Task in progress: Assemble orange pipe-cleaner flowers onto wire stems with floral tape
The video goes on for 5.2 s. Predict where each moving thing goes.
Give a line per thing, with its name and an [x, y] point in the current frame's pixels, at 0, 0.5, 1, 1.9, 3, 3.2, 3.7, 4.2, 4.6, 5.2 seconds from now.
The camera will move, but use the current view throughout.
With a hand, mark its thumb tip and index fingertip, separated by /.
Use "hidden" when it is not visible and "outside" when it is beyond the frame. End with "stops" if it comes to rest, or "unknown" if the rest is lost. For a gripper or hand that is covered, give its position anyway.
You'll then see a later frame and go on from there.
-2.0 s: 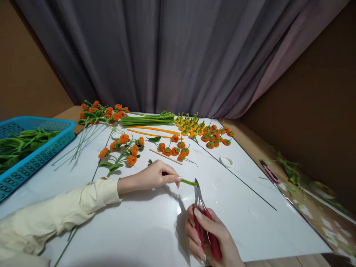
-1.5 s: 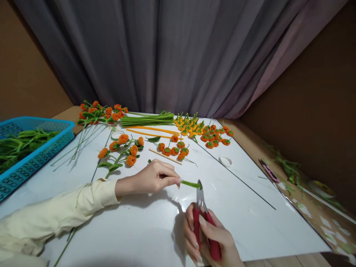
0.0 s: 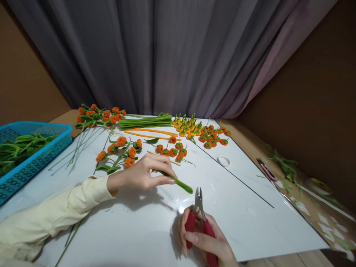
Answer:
red-handled wire cutters: [200, 221] [235, 220] [329, 205] [345, 205] [312, 202] stops
long green pipe-cleaner strip: [177, 182] [170, 166] [198, 163] [231, 161] stops
short green pipe-cleaner piece: hidden hidden hidden [212, 148] [168, 159] [169, 157] [169, 163] [169, 163] [175, 171] [166, 162]
left hand: [175, 182]/[178, 181] [171, 169]/[177, 169] unknown
right hand: [190, 235]/[187, 232] [230, 233]/[225, 227] [319, 205]/[335, 212] [351, 200]/[350, 198] [175, 157]/[180, 162] [172, 157]/[176, 161] [174, 161]/[176, 166] [175, 161]/[176, 168] [173, 164]/[175, 172] [172, 164]/[172, 170]

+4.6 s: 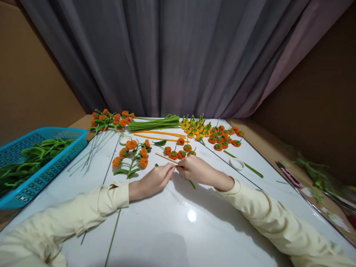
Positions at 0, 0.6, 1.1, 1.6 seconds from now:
short green pipe-cleaner piece: [184, 174] [174, 165] [176, 167] [175, 170]

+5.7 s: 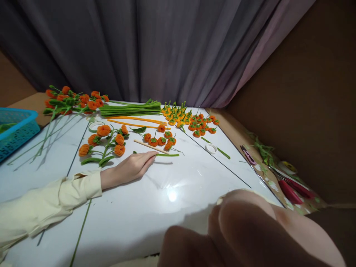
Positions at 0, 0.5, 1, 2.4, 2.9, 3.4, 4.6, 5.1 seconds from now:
short green pipe-cleaner piece: [166, 155] [159, 151] [156, 153] [158, 157] stops
left hand: [154, 160]/[159, 154] [152, 155]/[158, 151] [151, 156]/[154, 157] [154, 161]/[158, 164] [152, 160]/[157, 159] [151, 159]/[156, 158] [152, 160]/[158, 158] [152, 161]/[157, 161]

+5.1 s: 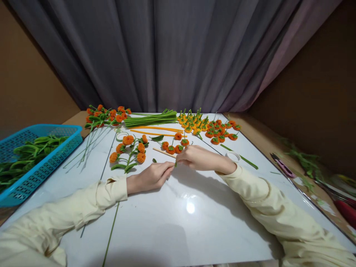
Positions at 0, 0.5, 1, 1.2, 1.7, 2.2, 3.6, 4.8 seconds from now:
left hand: [171, 170]/[175, 169] [170, 168]/[174, 171] [171, 168]/[175, 169] [171, 166]/[175, 165] [170, 163]/[176, 158] [170, 165]/[177, 158] [173, 174]/[179, 172] [173, 170]/[179, 164]
right hand: [184, 161]/[182, 168] [184, 160]/[181, 168] [181, 163]/[185, 171] [183, 162]/[186, 170] [181, 157]/[181, 163] [180, 163]/[182, 169] [181, 167]/[185, 172] [180, 166]/[186, 174]

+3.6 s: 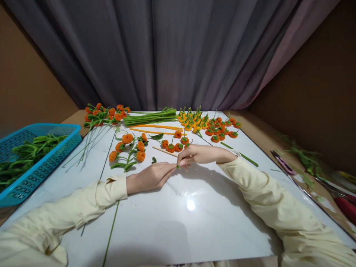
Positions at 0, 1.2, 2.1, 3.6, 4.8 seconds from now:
left hand: [173, 172]/[179, 170] [172, 168]/[179, 162] [170, 165]/[178, 157] [172, 167]/[178, 162] [178, 169]/[175, 179]

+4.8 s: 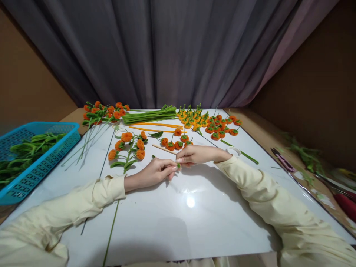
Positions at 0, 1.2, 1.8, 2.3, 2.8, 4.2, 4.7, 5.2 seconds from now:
short green pipe-cleaner piece: [179, 165] [173, 153] [173, 154] [175, 157] [176, 157] [178, 154] [178, 154] [181, 157]
left hand: [178, 167]/[174, 177] [171, 155]/[170, 164] [168, 159]/[172, 161] [171, 159]/[174, 164] [172, 160]/[173, 167] [175, 155]/[175, 155] [175, 155]/[176, 154] [179, 159]/[179, 163]
right hand: [177, 162]/[186, 167] [176, 152]/[178, 158] [184, 157]/[183, 164] [188, 157]/[184, 164] [185, 154]/[181, 162] unknown

